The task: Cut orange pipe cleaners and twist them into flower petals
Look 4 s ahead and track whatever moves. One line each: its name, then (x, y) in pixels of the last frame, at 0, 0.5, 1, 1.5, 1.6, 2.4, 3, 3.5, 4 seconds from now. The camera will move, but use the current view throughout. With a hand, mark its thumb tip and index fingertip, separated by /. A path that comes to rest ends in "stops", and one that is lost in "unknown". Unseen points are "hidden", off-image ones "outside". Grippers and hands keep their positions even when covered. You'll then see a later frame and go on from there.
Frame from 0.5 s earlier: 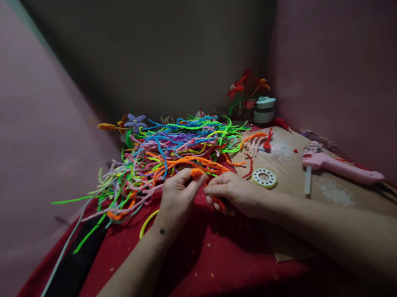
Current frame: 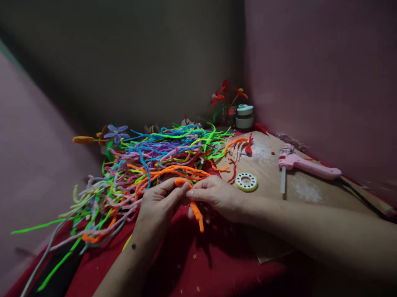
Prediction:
twisted orange pipe cleaner petal: (191, 198) (192, 187) (200, 126) (239, 140) (238, 143) stops
long orange pipe cleaner: hidden hidden hidden hidden hidden (189, 174) (189, 174) (171, 164) (173, 167)
left hand: (189, 185)/(190, 188) (192, 185)/(192, 183) (211, 138)/(204, 146) (234, 142)/(232, 147) (231, 146)/(229, 152) (158, 177)/(163, 178) (149, 173)/(155, 172) (152, 173)/(154, 175) (159, 180)/(162, 179)
right hand: (186, 195)/(190, 211) (191, 182)/(193, 195) (177, 233)/(205, 233) (186, 271)/(200, 258) (186, 264)/(205, 258) (185, 252)/(208, 244) (175, 166)/(174, 167) (172, 172)/(172, 171) (179, 169)/(179, 170)

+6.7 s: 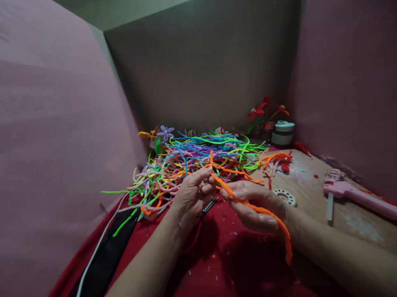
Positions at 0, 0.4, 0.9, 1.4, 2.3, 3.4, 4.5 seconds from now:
scissors with red and yellow handles: (203, 212) (203, 212) (203, 212) (203, 212) (203, 212) hidden (210, 185)
long orange pipe cleaner: (251, 206) (273, 199) (261, 224) (260, 224) (248, 218) (255, 228) (257, 215)
left hand: (211, 169)/(208, 175) (211, 173)/(209, 175) (216, 178)/(214, 182) (215, 173)/(212, 176) (214, 168)/(212, 173) unknown
right hand: (234, 194)/(229, 201) (238, 176)/(220, 204) (222, 189)/(223, 194) (221, 185)/(221, 190) (224, 187)/(228, 189) (228, 186)/(232, 189) (236, 176)/(238, 179)

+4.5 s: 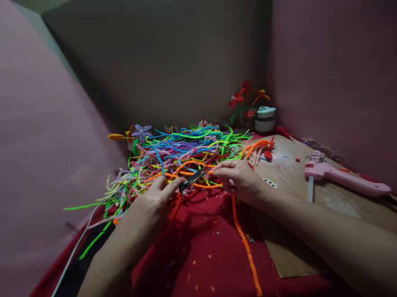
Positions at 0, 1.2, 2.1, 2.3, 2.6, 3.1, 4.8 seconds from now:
scissors with red and yellow handles: (182, 188) (186, 189) (192, 189) (193, 190) (193, 190) (200, 192) hidden
long orange pipe cleaner: (235, 214) (236, 216) (235, 216) (235, 216) (236, 216) (233, 209) (191, 187)
left hand: (173, 194)/(183, 179) (172, 199)/(184, 182) (175, 206)/(186, 186) (175, 207)/(187, 185) (177, 209)/(187, 185) (199, 205)/(205, 192) unknown
right hand: (212, 173)/(215, 176) (215, 173)/(218, 174) (216, 171)/(221, 174) (215, 171)/(222, 174) (214, 172)/(221, 175) (217, 170)/(221, 172) (216, 161)/(216, 169)

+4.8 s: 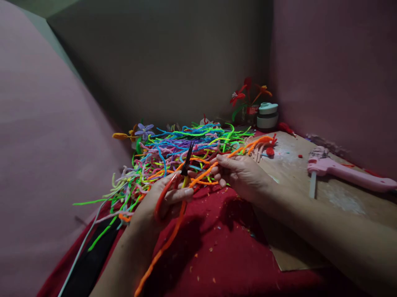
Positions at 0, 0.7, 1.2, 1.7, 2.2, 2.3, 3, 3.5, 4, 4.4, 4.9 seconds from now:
long orange pipe cleaner: (192, 183) (217, 161) (219, 163) stops
right hand: (217, 157)/(216, 165) (218, 154)/(219, 165) (219, 157)/(220, 162) (221, 161)/(222, 167) (221, 160)/(222, 165) (221, 158)/(221, 162) (223, 163)/(223, 168) (226, 163)/(224, 168) (225, 164)/(225, 168) (226, 164)/(226, 165) (224, 165)/(224, 168)

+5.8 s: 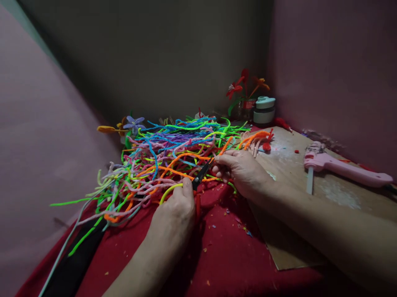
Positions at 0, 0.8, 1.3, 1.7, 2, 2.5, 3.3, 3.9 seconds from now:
scissors with red and yellow handles: (195, 183) (184, 173) (184, 173) (186, 178) (187, 180) stops
long orange pipe cleaner: (215, 159) (203, 173) (204, 175) (212, 156) stops
left hand: (181, 199)/(188, 182) (204, 191)/(194, 171) (186, 194)/(186, 169) (177, 192)/(180, 175) (175, 194)/(180, 178) (175, 194)/(180, 179) (173, 196)/(181, 180) (174, 198)/(183, 182)
right hand: (216, 161)/(219, 166) (204, 178)/(204, 181) (204, 176)/(205, 179) (212, 155)/(212, 160) (212, 154)/(212, 160) (212, 155)/(212, 161) (211, 157)/(212, 163) (210, 159)/(211, 165)

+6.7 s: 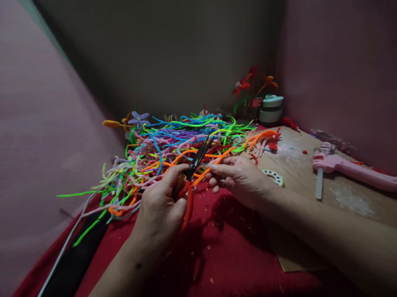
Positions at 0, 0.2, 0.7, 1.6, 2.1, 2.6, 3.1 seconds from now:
scissors with red and yellow handles: (190, 173) (191, 175) (187, 177) (191, 183) stops
long orange pipe cleaner: (210, 168) (211, 167) (213, 159) (215, 159) stops
left hand: (188, 192)/(189, 169) (186, 192)/(191, 170) (182, 192)/(190, 173) (183, 194)/(192, 181) (176, 192)/(187, 177) (178, 193)/(188, 176) (169, 199)/(185, 176)
right hand: (208, 167)/(209, 171) (210, 166)/(211, 168) (217, 152)/(216, 155) (217, 153)/(218, 155) (217, 154)/(218, 157) (219, 157)/(220, 161) (219, 159)/(219, 162)

